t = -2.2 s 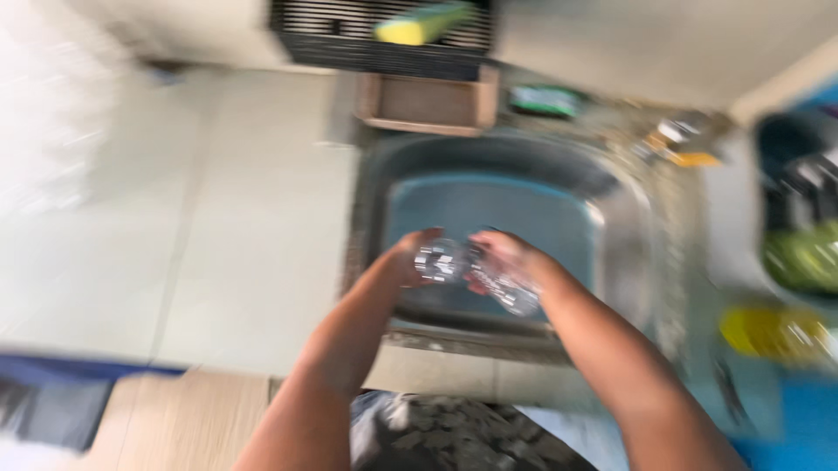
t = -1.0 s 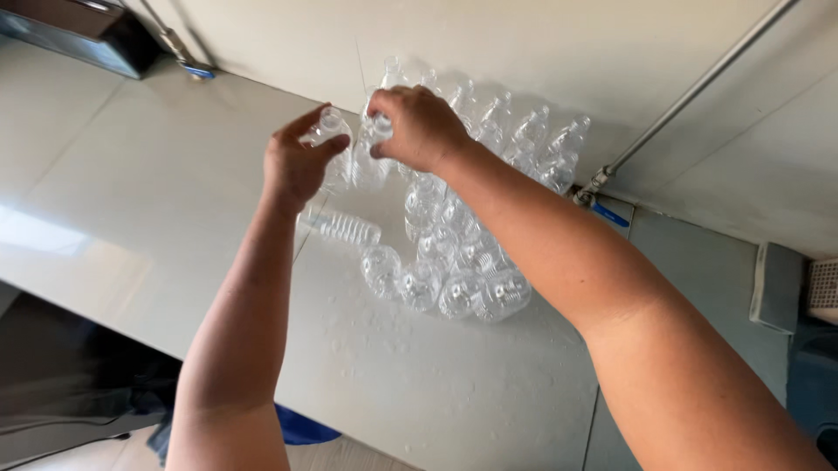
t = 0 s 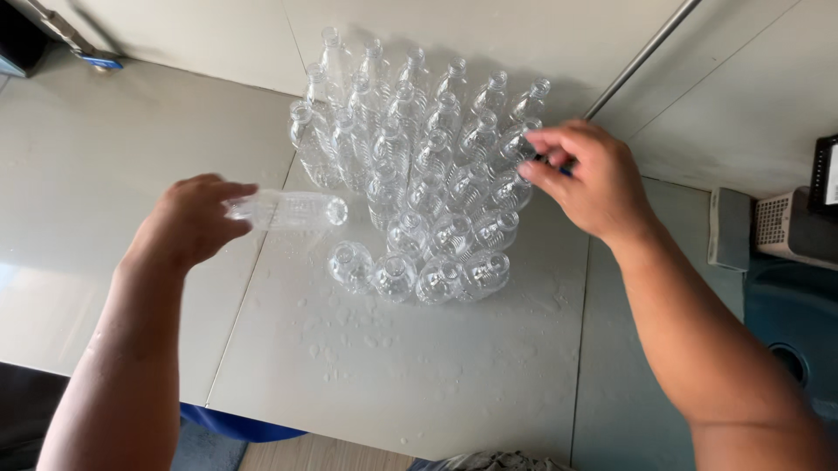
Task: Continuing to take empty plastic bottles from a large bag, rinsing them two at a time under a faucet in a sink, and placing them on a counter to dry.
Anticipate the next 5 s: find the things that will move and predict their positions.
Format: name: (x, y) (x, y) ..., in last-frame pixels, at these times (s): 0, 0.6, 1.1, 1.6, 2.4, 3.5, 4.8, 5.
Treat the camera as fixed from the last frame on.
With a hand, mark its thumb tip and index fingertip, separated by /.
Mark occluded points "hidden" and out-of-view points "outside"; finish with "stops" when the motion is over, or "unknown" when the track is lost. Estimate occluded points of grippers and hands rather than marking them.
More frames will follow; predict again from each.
clear plastic bottle: (285, 211) (358, 210) hidden hidden hidden hidden hidden hidden
clear plastic bottle: hidden (806, 403) (806, 403) (806, 403) (782, 392) outside outside outside
clear plastic bottle: hidden hidden hidden hidden hidden outside outside (837, 422)
left hand: (243, 229)/(254, 195) (343, 216)/(350, 190) unknown
right hand: (527, 174)/(532, 148) (665, 318)/(675, 298) (769, 435)/(779, 430) outside outside outside outside outside/(820, 408)

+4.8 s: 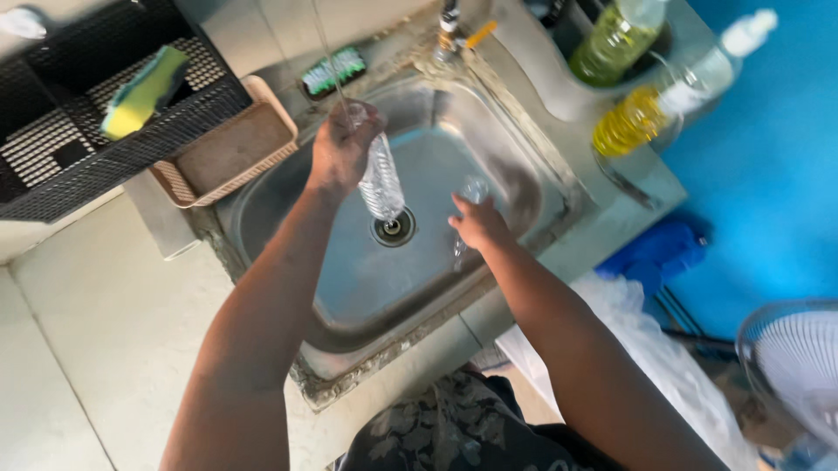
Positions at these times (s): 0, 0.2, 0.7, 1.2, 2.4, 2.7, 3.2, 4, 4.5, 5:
clear plastic bottle: (376, 170) (383, 176) (376, 220) (319, 243) (335, 239) (366, 194) (366, 182) (346, 192) (352, 198) (369, 178)
clear plastic bottle: (467, 225) (464, 230) (432, 209) (382, 206) (370, 174) (443, 202) (434, 195) (390, 195) (395, 198) (420, 200)
left hand: (385, 125)/(378, 118) (359, 121)/(366, 127) (340, 162)/(354, 181) (328, 213)/(315, 212) (341, 221)/(325, 208) (382, 186)/(367, 166) (392, 187)/(377, 163) (360, 201)/(338, 150) (365, 216)/(346, 164) (378, 209)/(367, 156)
right hand: (446, 223)/(453, 201) (461, 232)/(454, 226) (425, 229)/(421, 192) (381, 221)/(377, 178) (376, 130)/(384, 136) (417, 192)/(416, 163) (421, 209)/(418, 164) (375, 209)/(368, 160) (378, 210)/(370, 163) (391, 205)/(380, 161)

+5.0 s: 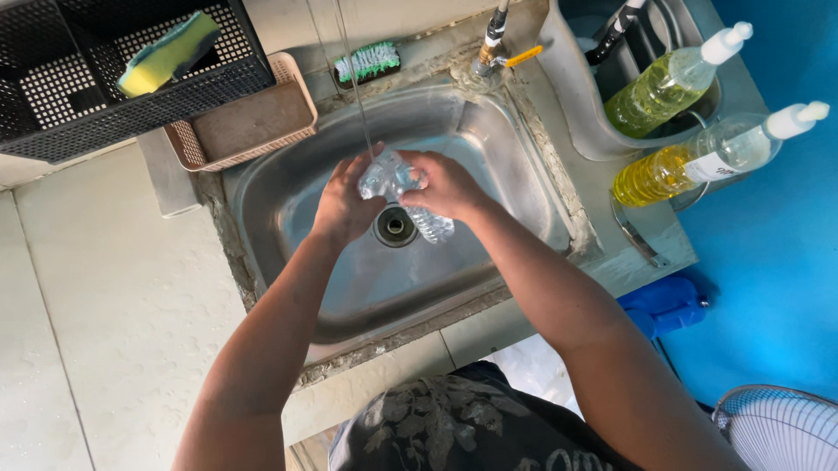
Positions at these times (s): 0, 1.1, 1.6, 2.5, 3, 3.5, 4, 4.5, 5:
clear plastic bottle: (378, 177) (242, 279) outside outside outside hidden hidden hidden hidden
clear plastic bottle: (424, 209) (490, 186) (156, 330) outside outside hidden hidden hidden hidden
left hand: (381, 209)/(381, 155) (304, 281)/(289, 286) outside/(51, 438) outside outside outside outside outside (480, 450)/(479, 441)
right hand: (394, 209)/(393, 162) (448, 240)/(449, 220) (105, 327)/(67, 284) outside outside (292, 363)/(298, 356) outside/(488, 467) (584, 418)/(610, 428) (610, 431)/(642, 431)

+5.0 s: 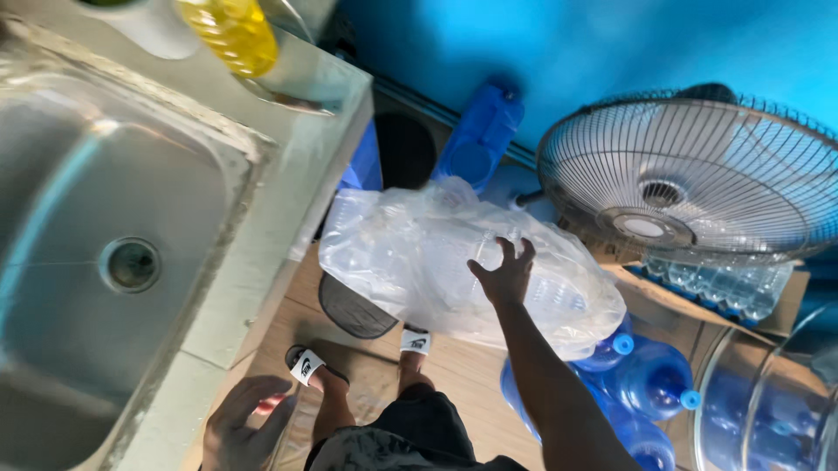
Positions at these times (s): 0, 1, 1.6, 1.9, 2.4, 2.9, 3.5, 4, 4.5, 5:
clear plastic bottle: hidden outside outside outside outside (22, 290) outside outside (60, 319) (152, 364)
clear plastic bottle: hidden (152, 244) (197, 230) (206, 228) (199, 230) (197, 231) (202, 229) (203, 232) (113, 265) (60, 279)
left hand: (290, 407)/(288, 399) outside outside outside outside (32, 279)/outside (1, 258)/outside outside (3, 310)/(40, 288) (103, 361)/(137, 342)
right hand: (472, 272)/(497, 250) (135, 231)/(127, 201) (190, 235)/(184, 161) (195, 236)/(203, 182) (186, 238)/(200, 189) (184, 238)/(197, 189) (188, 235)/(199, 187) (189, 232)/(205, 181) (111, 285)/(69, 236) (63, 300)/(19, 251)

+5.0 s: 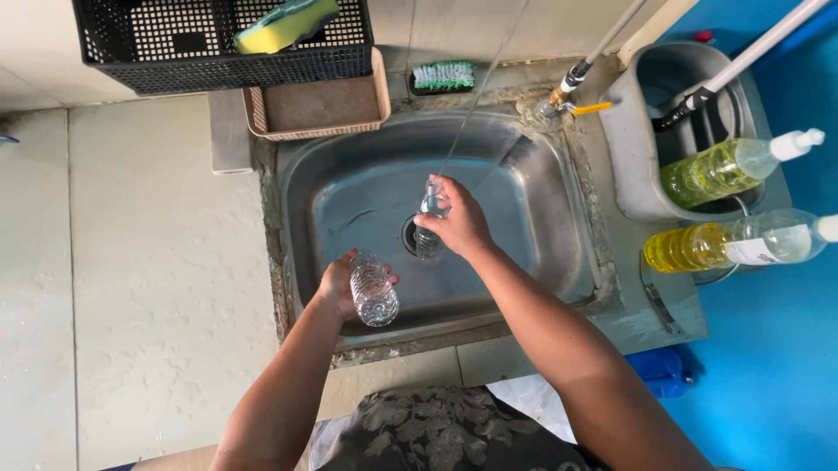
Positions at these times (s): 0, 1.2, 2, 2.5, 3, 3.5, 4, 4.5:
clear plastic bottle: (372, 289) (366, 282) (369, 273) (369, 277) (348, 297) (254, 344) hidden outside
clear plastic bottle: (431, 218) (435, 206) (440, 181) (430, 213) (436, 207) (358, 259) outside outside
left hand: (356, 258)/(380, 268) (338, 235)/(353, 250) (337, 220)/(350, 233) (337, 224)/(359, 245) (322, 263)/(341, 274) (205, 290)/(233, 302) unknown
right hand: (418, 230)/(434, 186) (442, 158)/(444, 171) (429, 200)/(446, 149) (435, 166)/(455, 157) (418, 205)/(411, 210) (374, 213)/(366, 211) unknown

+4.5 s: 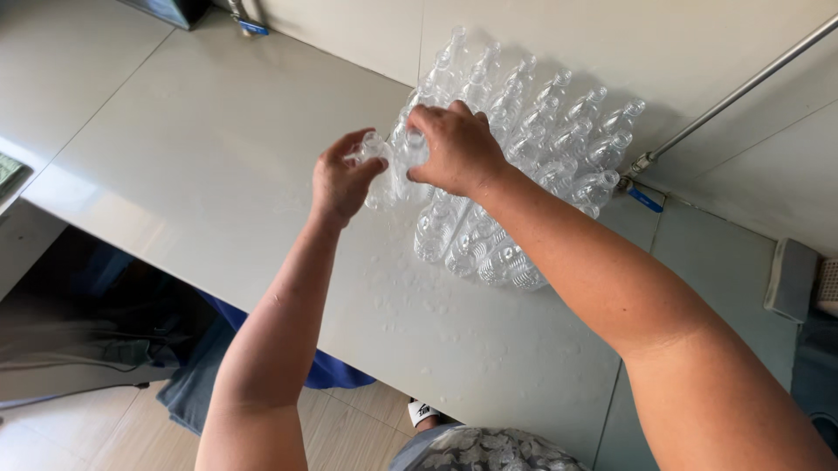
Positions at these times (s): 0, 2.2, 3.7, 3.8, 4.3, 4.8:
right hand: (407, 182)/(415, 142) outside outside outside outside outside

